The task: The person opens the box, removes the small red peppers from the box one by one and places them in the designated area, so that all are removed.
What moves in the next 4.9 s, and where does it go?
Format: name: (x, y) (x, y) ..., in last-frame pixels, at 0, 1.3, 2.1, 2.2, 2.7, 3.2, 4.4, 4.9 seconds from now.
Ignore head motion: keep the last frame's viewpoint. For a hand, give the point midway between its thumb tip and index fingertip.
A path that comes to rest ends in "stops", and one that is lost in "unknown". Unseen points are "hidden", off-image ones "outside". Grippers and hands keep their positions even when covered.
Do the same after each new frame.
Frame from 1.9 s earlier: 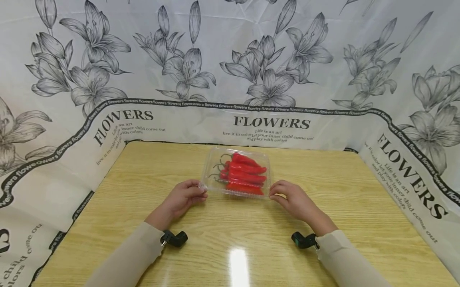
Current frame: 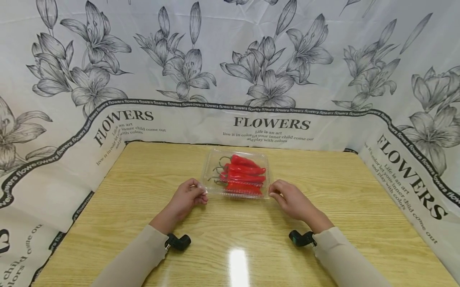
clear plastic clamshell box: (236, 174) (236, 174) (238, 172) (238, 173) (238, 171) (239, 167) (238, 162) (237, 161)
left hand: (210, 188) (209, 190) (212, 187) (212, 186) (211, 180) (212, 178) (213, 171) (213, 171)
right hand: (276, 195) (279, 190) (283, 170) (283, 167) (283, 155) (283, 143) (275, 139) (273, 141)

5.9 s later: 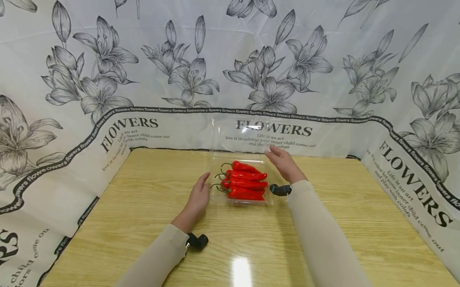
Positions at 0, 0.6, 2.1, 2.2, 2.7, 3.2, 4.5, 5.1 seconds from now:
small red pepper: (246, 194) (246, 194) (246, 194) (246, 194) (241, 194) (240, 194) (239, 187) (247, 178)
right hand: (274, 148) (277, 150) (248, 184) (246, 185) (242, 191) (242, 192) (243, 184) (252, 170)

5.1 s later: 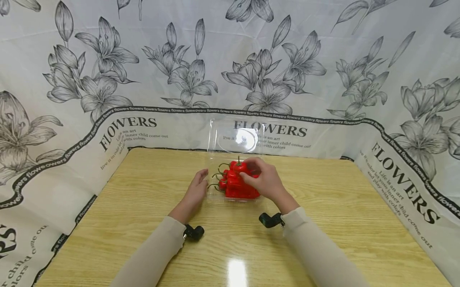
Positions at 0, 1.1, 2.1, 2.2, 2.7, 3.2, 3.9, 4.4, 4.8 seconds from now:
small red pepper: (244, 174) (282, 162) (316, 170) (319, 173) (332, 185) (334, 180) (328, 181) (325, 180) hidden
right hand: (249, 168) (290, 151) (323, 156) (325, 157) (335, 171) (339, 179) (334, 179) (330, 178) (320, 171)

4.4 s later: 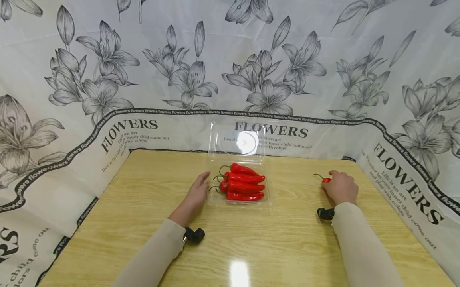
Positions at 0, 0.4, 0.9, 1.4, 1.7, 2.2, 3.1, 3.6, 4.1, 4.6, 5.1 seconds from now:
small red pepper: (326, 181) hidden hidden hidden hidden (336, 196) stops
right hand: (332, 179) (321, 171) (308, 167) (297, 168) (291, 168) (279, 171) (258, 178) (251, 183) (247, 186) stops

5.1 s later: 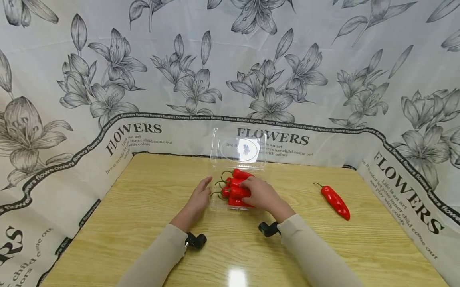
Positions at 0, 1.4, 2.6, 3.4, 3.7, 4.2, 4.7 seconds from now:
small red pepper: (241, 192) (253, 183) (288, 181) (305, 186) (309, 187) (315, 191) (319, 193)
right hand: (249, 193) (257, 185) (291, 182) (309, 186) (315, 188) (321, 190) (326, 194)

